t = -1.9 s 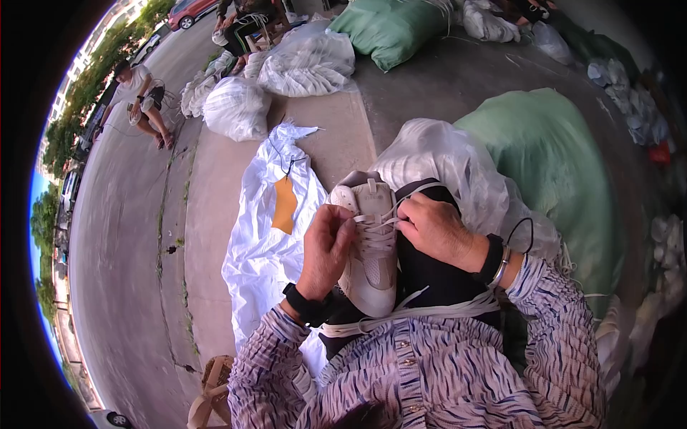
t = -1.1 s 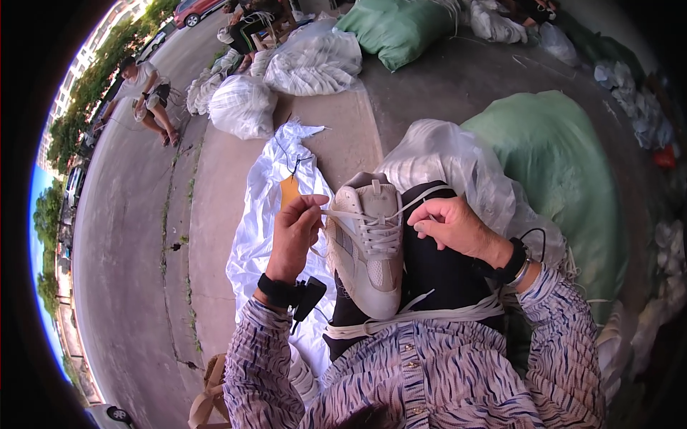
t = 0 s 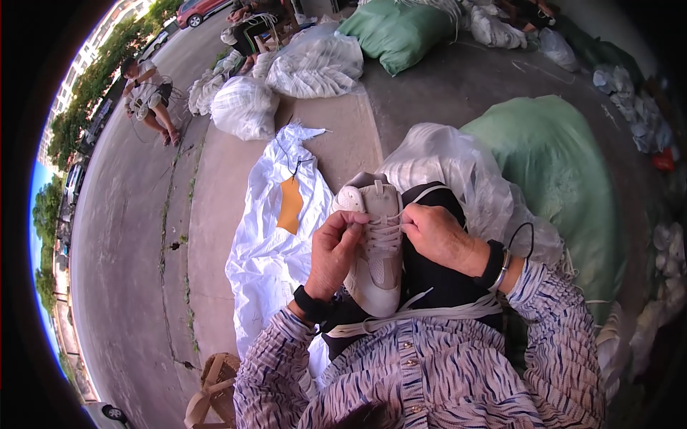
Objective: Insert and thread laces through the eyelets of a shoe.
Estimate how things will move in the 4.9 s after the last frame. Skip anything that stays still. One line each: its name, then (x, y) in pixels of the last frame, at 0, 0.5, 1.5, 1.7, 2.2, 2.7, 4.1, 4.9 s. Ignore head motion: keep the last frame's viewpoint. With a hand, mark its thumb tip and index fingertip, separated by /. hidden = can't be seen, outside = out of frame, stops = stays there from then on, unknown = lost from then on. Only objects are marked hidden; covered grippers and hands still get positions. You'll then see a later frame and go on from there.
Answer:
left hand: (359, 224)/(367, 221) (356, 223)/(363, 221) (360, 235)/(369, 224) (363, 231)/(369, 222) (356, 239)/(368, 228) (362, 236)/(366, 225) stops
right hand: (404, 226)/(409, 222) (414, 229)/(418, 225) (407, 220)/(408, 207) (407, 202)/(408, 199) (405, 212)/(402, 202) (404, 213)/(402, 205) (402, 231)/(397, 217) (397, 237)/(393, 221)

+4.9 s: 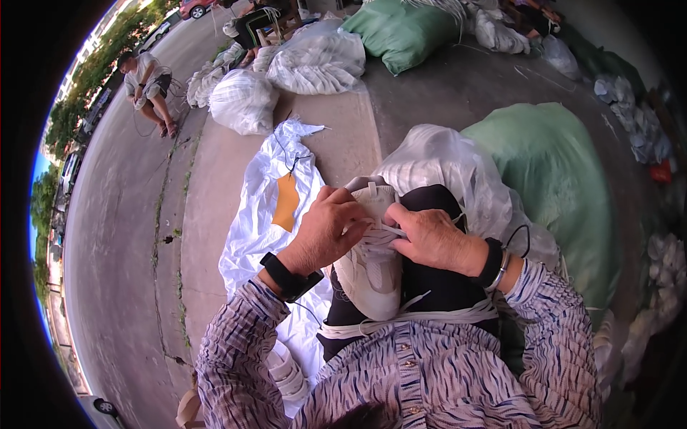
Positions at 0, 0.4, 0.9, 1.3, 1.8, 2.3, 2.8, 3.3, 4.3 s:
left hand: (363, 232)/(364, 225) (363, 229)/(366, 222) (363, 224)/(359, 217) (364, 224)/(362, 218) (352, 229)/(363, 223) (284, 223)/(291, 215) (346, 227)/(338, 198) (346, 228)/(338, 198) (326, 229)/(329, 227)
right hand: (396, 239)/(393, 222) (392, 224)/(395, 218) (398, 249)/(406, 257) (403, 249)/(399, 231) (416, 252)/(394, 223) (481, 198)/(474, 193) (389, 245)/(394, 230) (400, 243)/(405, 251) (399, 222)/(401, 224)

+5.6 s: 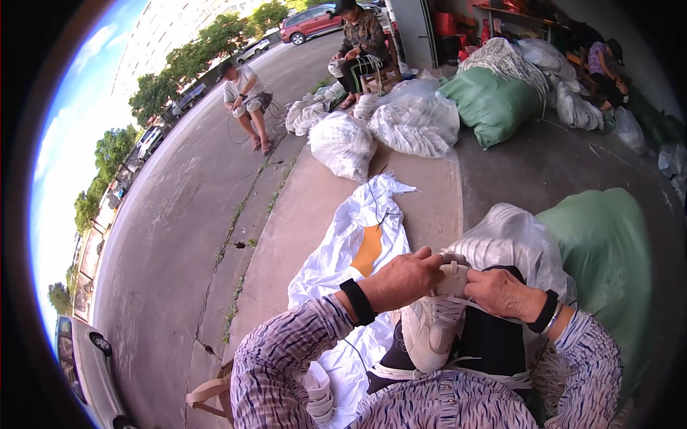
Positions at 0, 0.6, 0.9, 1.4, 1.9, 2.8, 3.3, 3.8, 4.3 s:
white and beige sneaker: (435, 316) (445, 312) (444, 294) (444, 305) (448, 303) (440, 300) stops
white shoelace: (448, 307) (459, 303) (461, 284) (465, 300) (472, 291) (450, 289) (441, 296) (449, 286) (444, 288)
left hand: (428, 290)/(440, 277) (444, 287)/(448, 284) (440, 281)/(450, 274) (449, 303)/(456, 297) (448, 300)/(449, 297) (421, 283)/(432, 270) (415, 285)/(424, 265) (434, 286)/(431, 282) (435, 262)/(440, 251)
right hand: (477, 297)/(469, 294) (476, 294)/(475, 291) (510, 210)/(502, 217) (485, 271)/(484, 267) (514, 281)/(515, 287) (511, 288)/(505, 281) (440, 269)/(437, 268) (494, 245)/(490, 252) (654, 196)/(655, 197)

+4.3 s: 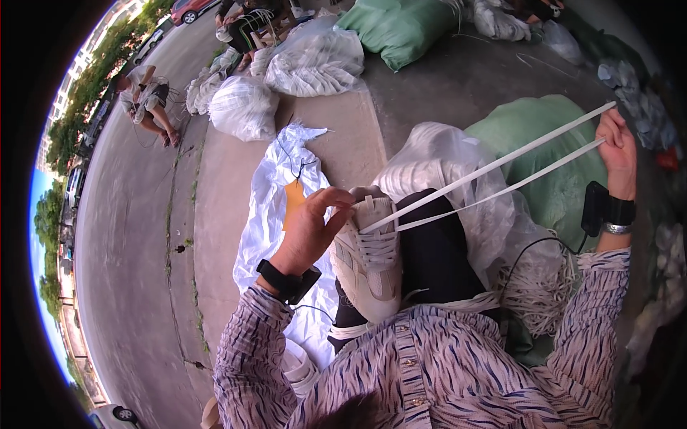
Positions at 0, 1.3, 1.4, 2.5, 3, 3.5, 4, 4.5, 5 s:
white shoelace: (379, 234) (376, 236) (376, 235) (377, 241) (375, 240) (377, 242) (385, 248) (380, 244) (372, 238)
left hand: (352, 217)/(355, 203) (334, 232)/(341, 227) (335, 234)/(341, 230) (349, 235)/(352, 247) (345, 230)/(348, 239) (345, 236)/(354, 211) (370, 235)/(372, 229) (357, 206)/(364, 215) (354, 206)/(362, 200)
right hand: (614, 111)/(615, 112) (410, 207)/(397, 195) (410, 211)/(398, 199) (407, 226)/(407, 225) (409, 227)/(408, 221) (410, 219)/(402, 216) (402, 229)/(401, 226) (388, 184)/(385, 190) (431, 120)/(428, 127)

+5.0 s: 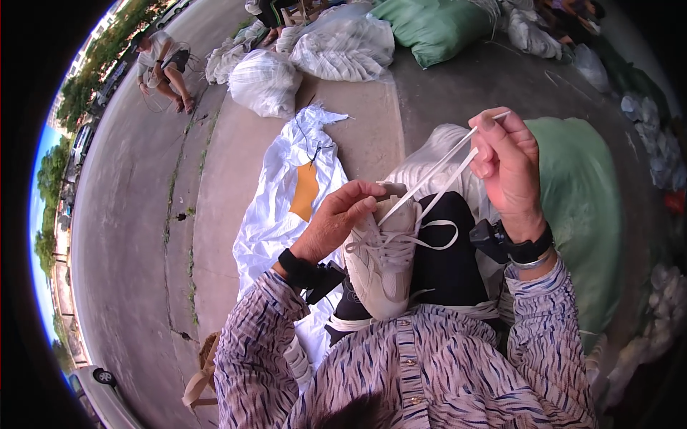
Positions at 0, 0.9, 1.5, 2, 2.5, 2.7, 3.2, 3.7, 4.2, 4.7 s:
left hand: (375, 200)/(383, 195) (295, 190)/(319, 198) (342, 215)/(342, 213) (366, 252)/(360, 238) (266, 165)/(293, 161) (248, 164)/(265, 150) (367, 232)/(372, 201) (317, 197)/(330, 192) (350, 223)/(351, 227) (358, 218)/(359, 229)
right hand: (468, 129)/(464, 135) (441, 181)/(436, 182) (423, 217)/(426, 218) (422, 218)/(421, 217) (420, 215)/(411, 212) (417, 218)/(412, 218) (411, 209)/(413, 210) (421, 155)/(422, 160) (422, 202)/(420, 197) (422, 229)/(425, 226)

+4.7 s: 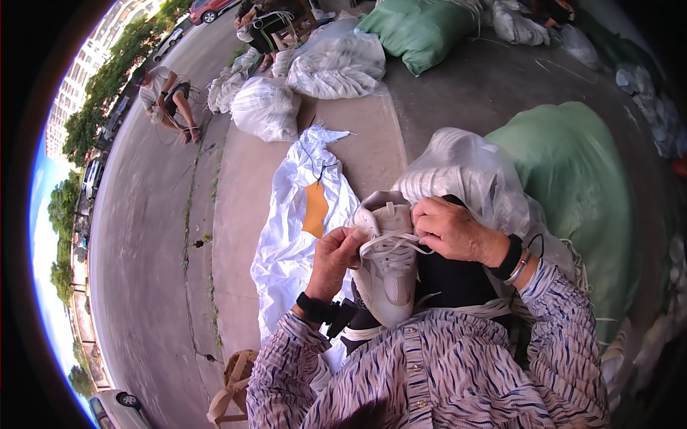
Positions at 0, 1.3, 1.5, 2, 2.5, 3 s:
white and beige sneaker: (385, 258) (389, 259) (383, 259) (384, 255) (364, 262) (346, 264)
white shoelace: (390, 246) (395, 248) (392, 243) (391, 242) (352, 246) (352, 246)
left hand: (361, 231)/(364, 242) (374, 222)/(372, 233) (358, 221)/(365, 238) (342, 236)/(349, 247) (310, 231)/(315, 254) (291, 219)/(306, 222)
right hand: (424, 236)/(426, 232) (380, 223)/(380, 219) (417, 189)/(417, 188) (421, 221)/(414, 206) (390, 231)/(378, 208) (381, 238)/(366, 221)

